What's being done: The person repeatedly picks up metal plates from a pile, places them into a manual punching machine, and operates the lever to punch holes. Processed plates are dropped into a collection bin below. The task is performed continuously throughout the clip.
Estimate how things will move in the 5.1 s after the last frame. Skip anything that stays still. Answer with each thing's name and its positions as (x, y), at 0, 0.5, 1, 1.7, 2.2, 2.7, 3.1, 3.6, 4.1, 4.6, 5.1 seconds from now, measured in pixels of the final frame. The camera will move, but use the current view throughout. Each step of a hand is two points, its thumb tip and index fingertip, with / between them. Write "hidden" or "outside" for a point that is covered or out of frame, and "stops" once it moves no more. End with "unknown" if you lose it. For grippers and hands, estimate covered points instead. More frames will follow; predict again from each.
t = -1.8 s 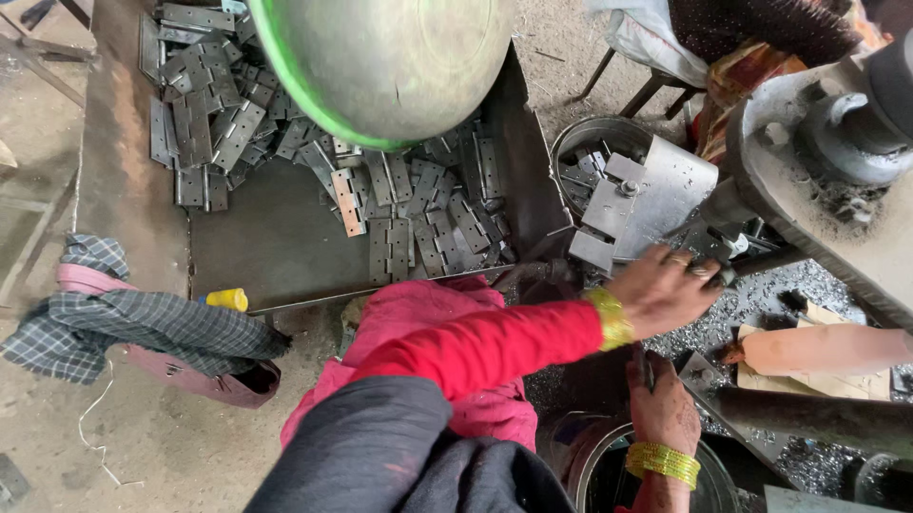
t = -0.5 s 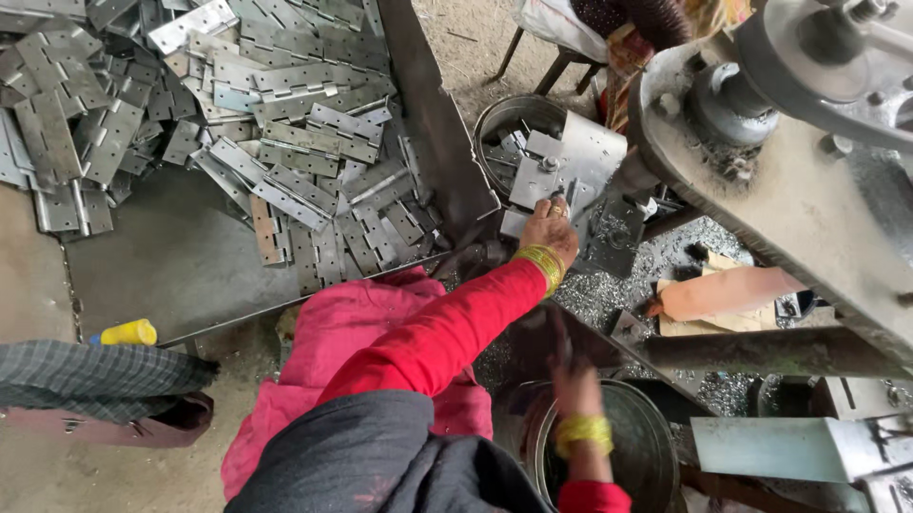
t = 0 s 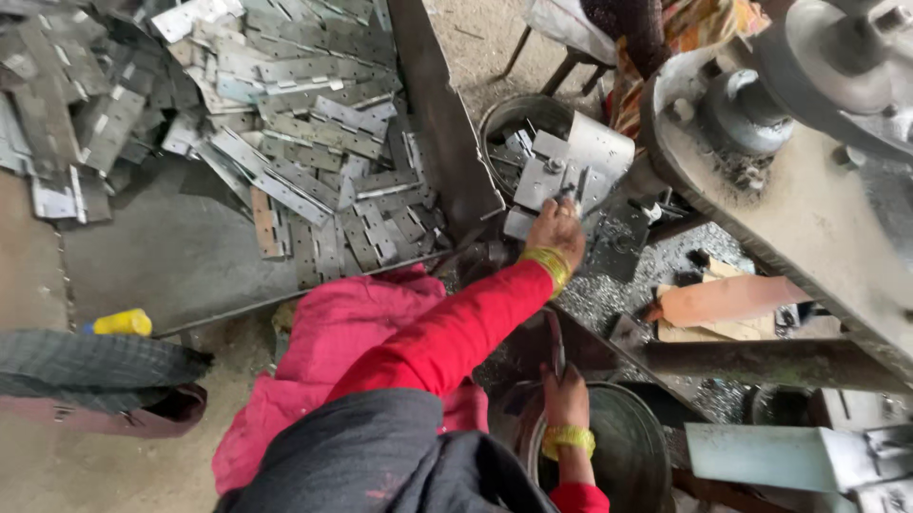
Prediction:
bent metal machine lever: (556, 346) (562, 344) (566, 341) (565, 350) (562, 344) (558, 336) (564, 325) (571, 328) (565, 335) (573, 323) (556, 344)
steel hinge plate: (573, 187) (584, 185) (581, 173) (588, 175) (588, 175) (588, 175) (588, 175) (588, 175) (588, 175) (592, 133) hidden
steel hinge plate: hidden hidden hidden (365, 184) (350, 181) (565, 233) (560, 230) (565, 220) (570, 216) (575, 193) (573, 203)
left hand: (553, 175)/(572, 182) (553, 219)/(552, 210) (566, 225)/(569, 203) (391, 219)/(394, 192) (334, 211)/(334, 177) (546, 253)/(549, 239) (550, 266)/(547, 259) (559, 264)/(550, 264) (557, 261)/(551, 264) (567, 232)/(565, 220) (560, 244)/(565, 239)
right hand: (553, 359)/(566, 364) (553, 362)/(566, 367) (550, 364)/(564, 371) (550, 368)/(563, 369) (551, 367)/(563, 372) (548, 356)/(562, 359) (558, 340)/(578, 337) (564, 341)/(582, 345) (555, 354)/(573, 357) (567, 336)/(587, 335) (546, 365)/(560, 370)

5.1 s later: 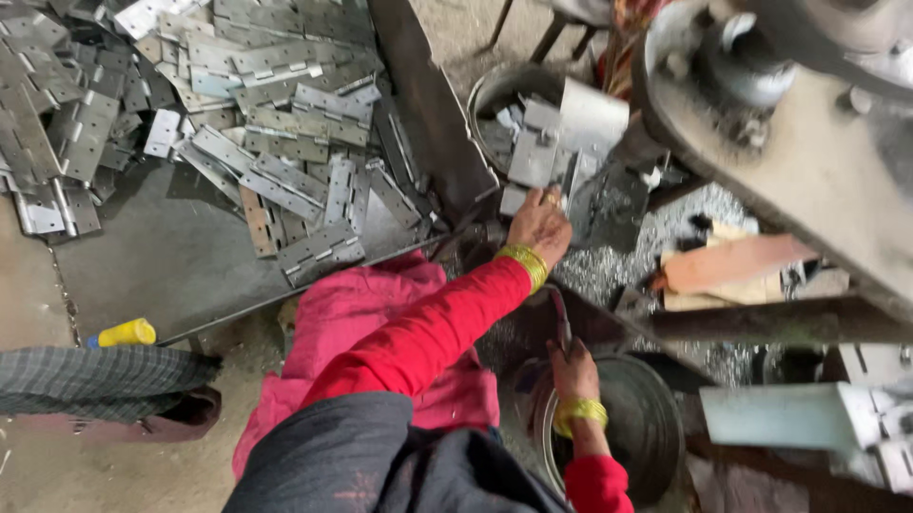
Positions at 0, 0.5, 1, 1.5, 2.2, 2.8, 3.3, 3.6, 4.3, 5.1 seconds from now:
bent metal machine lever: (562, 319) (579, 302) (560, 323) (559, 323) (584, 302) (583, 302) (560, 321) (581, 299) (566, 313) (575, 309)
steel hinge plate: (571, 175) (573, 163) (581, 161) (590, 142) hidden hidden hidden hidden hidden hidden
steel hinge plate: hidden hidden hidden hidden (585, 242) (567, 210) (571, 187) (569, 177) (572, 153) (590, 139)
left hand: (560, 219)/(564, 213) (571, 209)/(566, 214) (568, 202)/(564, 205) (572, 178)/(567, 179) (574, 251)/(596, 240) (557, 249)/(551, 250) (568, 216)/(562, 206) (557, 184)/(573, 174) (550, 157)/(568, 160) (377, 224)/(360, 209)
right hand: (554, 341)/(568, 344) (566, 330)/(585, 325) (556, 338)/(570, 341) (550, 343)/(561, 350) (611, 285)/(640, 282) (593, 297)/(605, 294) (544, 341)/(559, 344) (569, 325)/(582, 311) (555, 337)/(572, 341) (566, 339)/(574, 349)

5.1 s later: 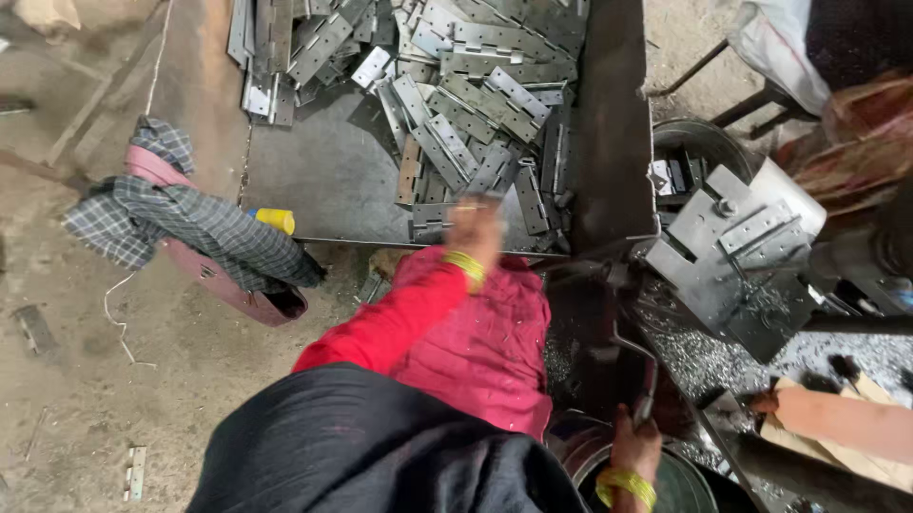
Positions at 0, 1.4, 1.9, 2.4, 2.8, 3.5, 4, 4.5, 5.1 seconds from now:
bent metal machine lever: (648, 385) (638, 388) (629, 386) (641, 387) (635, 388) (628, 388) (625, 393) (673, 399) (675, 380)
steel hinge plate: (763, 235) (763, 235) (763, 235) (782, 205) (784, 205) (794, 194) hidden hidden hidden
steel hinge plate: (449, 221) (713, 272) (714, 259) (732, 250) (733, 251) (744, 238) (761, 229) hidden hidden
left hand: (501, 217)/(492, 197) (683, 304)/(676, 296) (684, 251)/(700, 250) (702, 234)/(706, 236) (710, 281)/(718, 271) (694, 239)/(697, 242) (714, 207)/(738, 207) (666, 335)/(686, 327) (666, 328)/(669, 304)
right hand: (624, 409)/(626, 423) (632, 391)/(648, 400) (618, 399)/(629, 410) (625, 400)/(636, 410) (623, 402)/(627, 411) (623, 402)/(635, 408) (610, 401)/(623, 414) (714, 389)/(735, 392) (669, 384)/(698, 389)

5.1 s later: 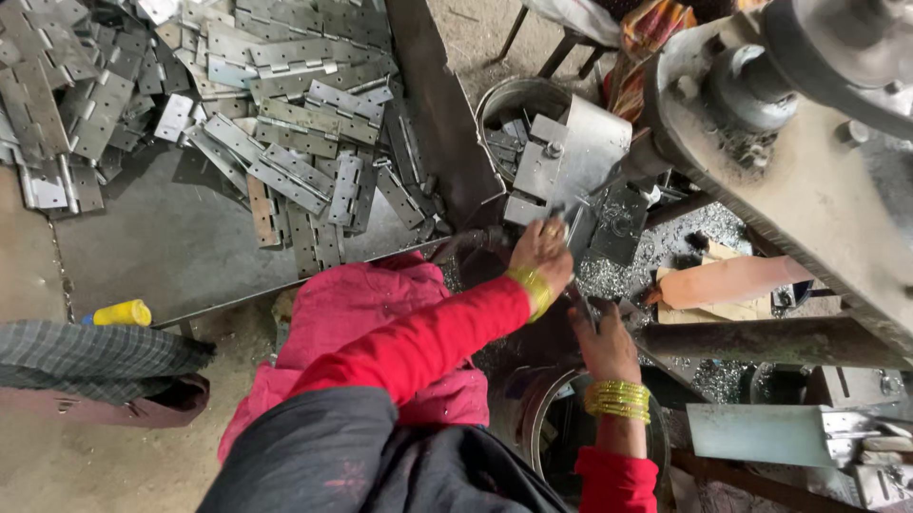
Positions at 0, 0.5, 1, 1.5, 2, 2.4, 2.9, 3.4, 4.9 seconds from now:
bent metal machine lever: (582, 306) (572, 321) (577, 319) (556, 333) (553, 335) (561, 325) (570, 330) (580, 349) (572, 308)
steel hinge plate: (571, 225) (572, 198) (575, 186) (579, 168) (594, 155) (589, 161) stops
steel hinge plate: (351, 191) (351, 191) (351, 191) (351, 191) (351, 191) (351, 191) (352, 174) (408, 220) (566, 205)
left hand: (559, 266)/(555, 244) (564, 245)/(561, 234) (557, 196)/(577, 188) (562, 173)/(570, 170) (577, 175)/(576, 167) (508, 210)/(516, 194) (351, 182)/(343, 174) (410, 240)/(397, 228) (554, 253)/(553, 250)
right hand: (577, 312)/(603, 306) (564, 343)/(575, 343) (560, 342)/(572, 347) (554, 345)/(568, 355) (548, 350)/(559, 355) (557, 344)/(571, 353) (557, 355)/(568, 360) (509, 311)/(527, 287) (566, 329)/(583, 322)

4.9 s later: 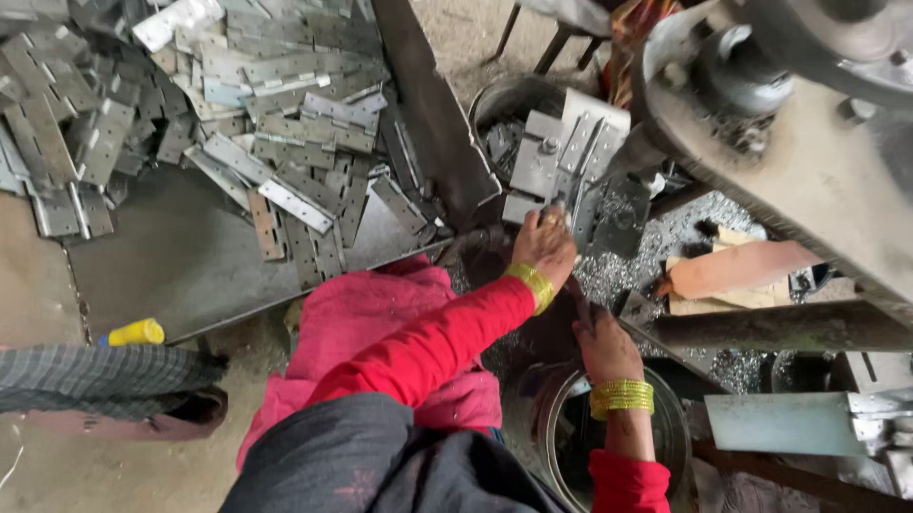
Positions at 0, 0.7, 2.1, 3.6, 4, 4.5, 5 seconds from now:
bent metal machine lever: (581, 304) (568, 329) (594, 317) (567, 328) (578, 323) (570, 328) (570, 326)
steel hinge plate: (588, 147) (596, 116) hidden hidden hidden hidden hidden
steel hinge plate: (568, 200) (580, 173) hidden hidden hidden hidden hidden
steel hinge plate: hidden hidden (578, 202) (579, 180) (579, 163) (589, 155) (596, 152)
left hand: (559, 249)/(559, 246) (552, 189)/(559, 193) (548, 242)/(558, 217) (557, 185)/(566, 184) (562, 175)/(572, 178) (567, 141)/(576, 141) (582, 199)/(576, 200)
right hand: (576, 325)/(593, 316) (556, 347)/(568, 356) (626, 297)/(665, 295) (565, 338)/(577, 343) (570, 343)/(582, 344) (570, 345)/(586, 351) (562, 349)/(576, 356)

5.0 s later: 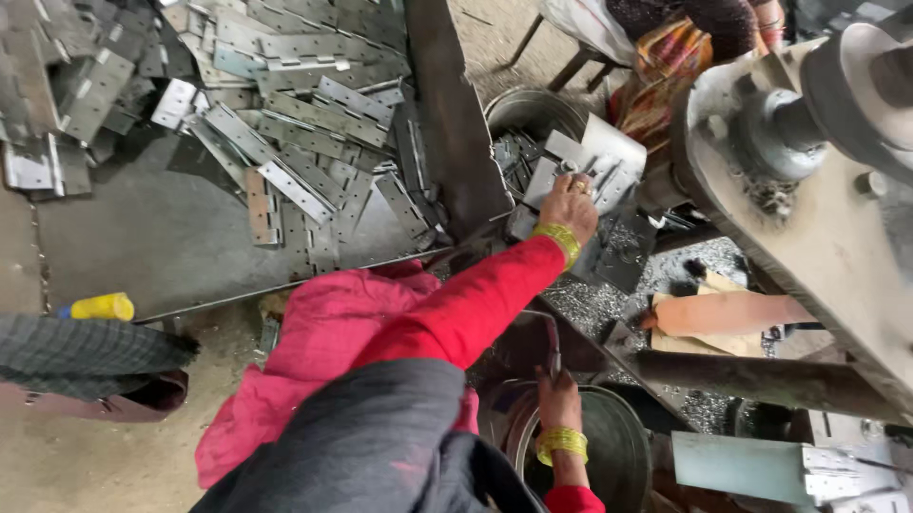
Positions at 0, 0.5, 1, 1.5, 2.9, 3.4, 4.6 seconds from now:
bent metal machine lever: (552, 346) (588, 331) (594, 341) (580, 326) (576, 308) (571, 315) (552, 343)
steel hinge plate: hidden hidden (360, 129) (371, 152) (570, 243) (527, 187) (574, 228)
left hand: (582, 224)/(575, 223) (548, 222)/(564, 196) (363, 148)/(361, 130) (358, 161)/(362, 154) (553, 268)/(576, 247) (499, 238)/(520, 215) (548, 263)/(543, 268)
right hand: (541, 369)/(553, 377) (610, 347)/(626, 344) (618, 362)/(630, 363) (581, 348)/(614, 348) (571, 323)/(589, 327) (562, 330)/(585, 328) (545, 361)/(551, 365)

